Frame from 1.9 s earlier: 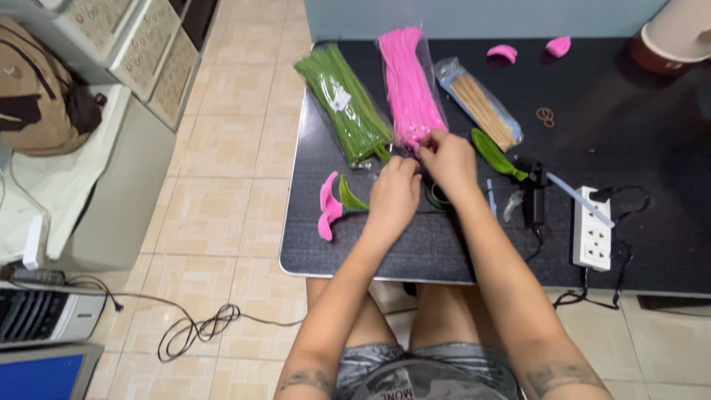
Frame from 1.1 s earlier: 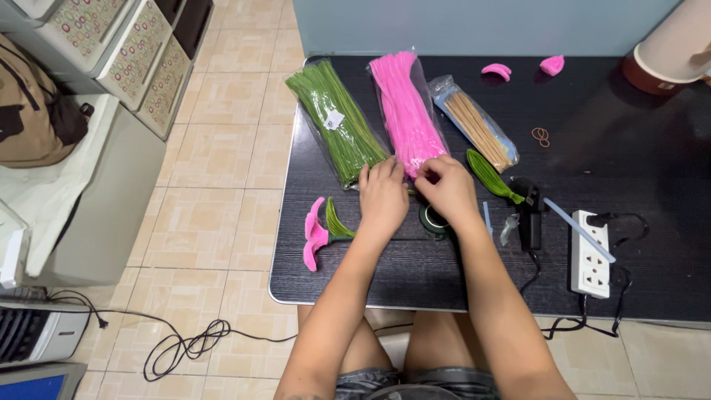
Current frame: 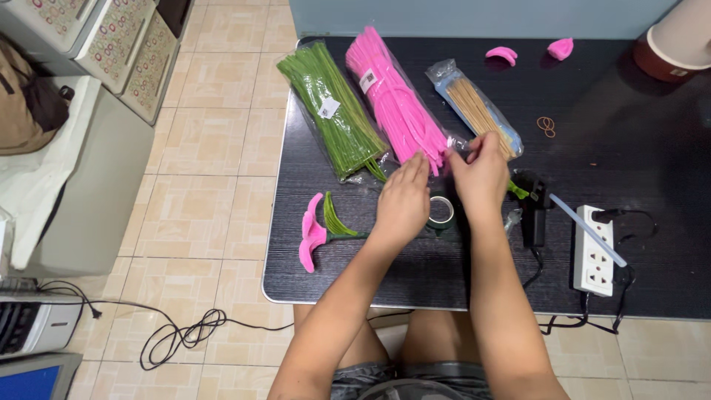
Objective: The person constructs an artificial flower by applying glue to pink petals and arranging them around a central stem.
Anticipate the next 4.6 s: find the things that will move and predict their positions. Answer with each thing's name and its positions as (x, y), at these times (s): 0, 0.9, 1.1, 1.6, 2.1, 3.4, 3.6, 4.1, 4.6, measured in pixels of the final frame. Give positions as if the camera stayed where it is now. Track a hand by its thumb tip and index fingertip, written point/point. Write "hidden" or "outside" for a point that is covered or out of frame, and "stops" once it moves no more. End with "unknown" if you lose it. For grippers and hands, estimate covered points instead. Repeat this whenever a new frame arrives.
bag of pink pipe cleaners: (398, 102) (406, 117) stops
single pink pipe cleaner: hidden (448, 151) (497, 167) (411, 313) (405, 275) (394, 327) (393, 328) (397, 328) (407, 318)
left hand: (426, 190)/(424, 159) (424, 196)/(422, 158) (429, 191)/(421, 153) (453, 240)/(458, 232) (445, 285)/(441, 261) (418, 269)/(413, 265) (418, 265)/(418, 258) (412, 253)/(410, 252) (403, 252)/(405, 250)
right hand: (449, 153)/(471, 152) (463, 181)/(475, 185) (522, 195)/(522, 199) (494, 242)/(488, 233) (455, 279)/(453, 275) (432, 275)/(433, 263) (428, 261)/(429, 257) (416, 273)/(420, 266) (403, 267)/(398, 259)

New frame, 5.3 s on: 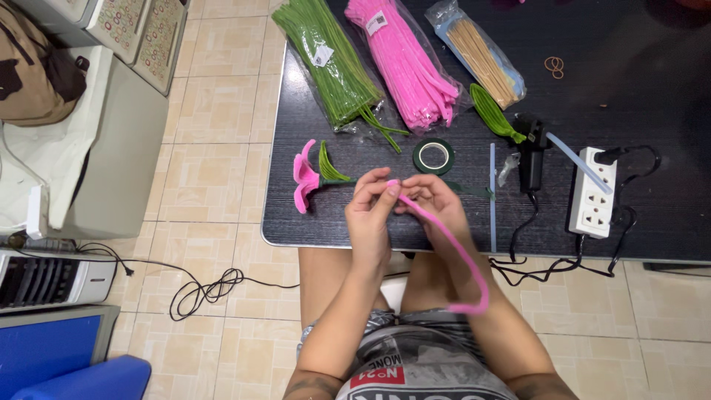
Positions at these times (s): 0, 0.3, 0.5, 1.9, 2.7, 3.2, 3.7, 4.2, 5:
single pink pipe cleaner: (453, 241) (489, 174) (481, 150) (410, 144) (444, 193) (460, 175) (462, 171) (427, 181) (487, 157)
left hand: (393, 189)/(396, 187) (407, 194)/(407, 192) (411, 199)/(407, 195) (416, 205)/(411, 202) (416, 209)/(413, 206) (416, 195)/(416, 191) (409, 191)/(405, 191) (414, 203)/(409, 199) (413, 193)/(413, 187)
right hand: (412, 195)/(407, 186) (425, 193)/(423, 186) (429, 193)/(425, 190) (424, 194)/(420, 191) (434, 204)/(428, 205) (427, 193)/(428, 194) stops

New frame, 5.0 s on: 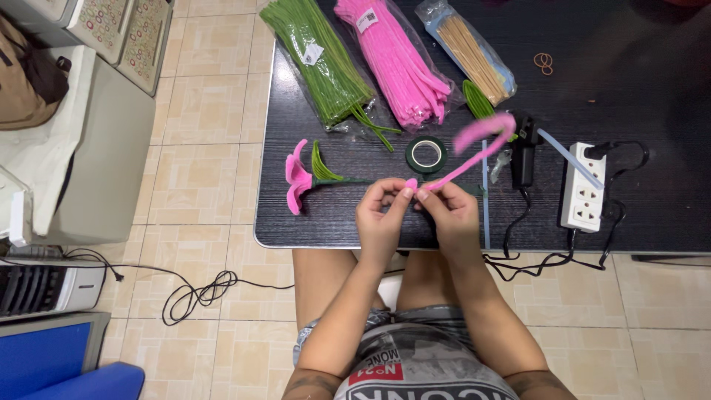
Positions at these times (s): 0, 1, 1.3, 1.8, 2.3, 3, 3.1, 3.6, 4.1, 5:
single pink pipe cleaner: (480, 156) (408, 152) (485, 145) (462, 168) (447, 136) (439, 158) (417, 158) (451, 169) (470, 136) (479, 161)
left hand: (408, 191)/(408, 186) (423, 220)/(416, 214) (409, 194)/(410, 184) (408, 191)/(410, 188) (412, 198)/(416, 195) (421, 207)/(419, 205) (422, 215)/(415, 211) (414, 189)/(414, 187) (411, 187)/(418, 186) (418, 191)/(418, 190)
right hand: (422, 194)/(419, 190) (426, 208)/(424, 208) (436, 181)/(433, 183) (427, 190)/(426, 188) (428, 191)/(425, 193) (428, 197)/(426, 200) (425, 208)/(424, 209) (427, 182)/(426, 182) (432, 177)/(432, 182) (431, 188)/(433, 190)

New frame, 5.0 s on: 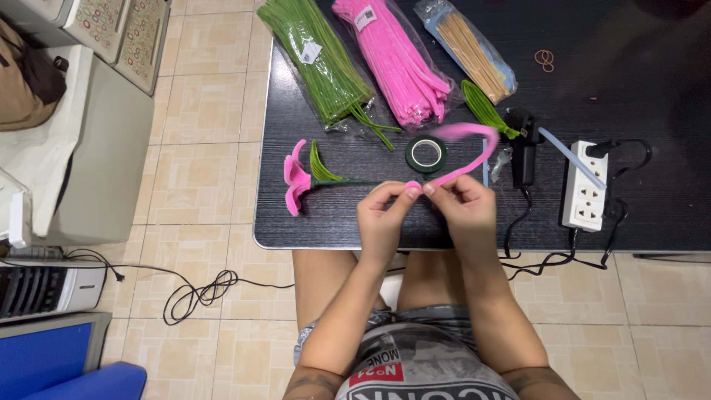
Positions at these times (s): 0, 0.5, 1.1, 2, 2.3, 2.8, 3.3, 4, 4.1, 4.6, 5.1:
single pink pipe cleaner: (478, 160) (451, 134) (425, 151) (469, 164) (452, 145) (426, 140) (420, 142) (462, 150) (453, 147) (460, 149) (463, 151)

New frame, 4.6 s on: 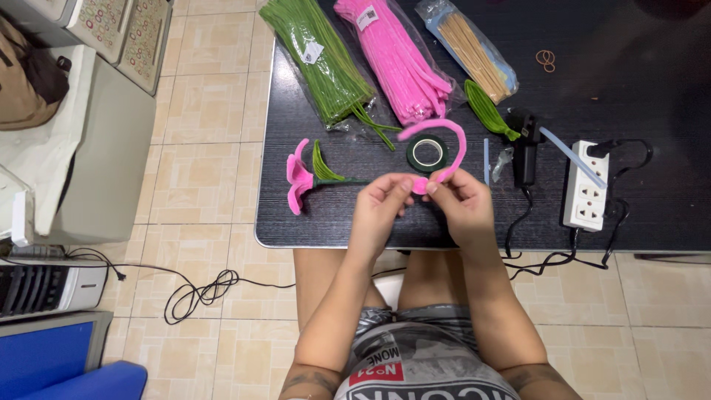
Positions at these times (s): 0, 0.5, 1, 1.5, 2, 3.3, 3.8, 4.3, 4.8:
single pink pipe cleaner: (460, 151) (463, 153) (471, 165) (463, 166) (456, 164) (435, 163) (446, 181) (449, 188) (444, 190)
left hand: (408, 185)/(417, 185) (409, 187)/(417, 188) (408, 183)/(417, 181) (412, 186)/(423, 180) (419, 199)/(425, 197) (419, 191)/(420, 181) (411, 195)/(407, 182) (415, 190)/(429, 186) (410, 191)/(418, 187)

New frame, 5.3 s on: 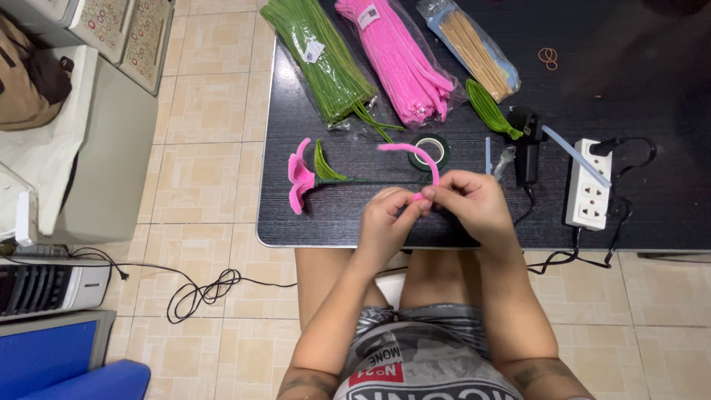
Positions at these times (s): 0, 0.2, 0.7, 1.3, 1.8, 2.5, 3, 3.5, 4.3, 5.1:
single pink pipe cleaner: (433, 172) (424, 184) (441, 179) (440, 188) (419, 199) (424, 184) (423, 190) (415, 178) (411, 175) (418, 197)
left hand: (425, 206)/(420, 209) (428, 212)/(419, 211) (417, 189)/(422, 172) (415, 193)/(422, 192) (426, 219)/(418, 222) (410, 185)/(418, 181) (424, 207)/(411, 207) (402, 184)/(403, 180) (399, 179)/(408, 165) (419, 203)/(419, 208)
right hand: (430, 192)/(429, 199) (426, 202)/(426, 206) (432, 184)/(426, 185) (434, 193)/(435, 198) (427, 212)/(425, 213) (430, 188)/(429, 187) (428, 193)/(426, 198) (423, 183)/(421, 185) (410, 183)/(409, 181) (429, 189)/(426, 189)

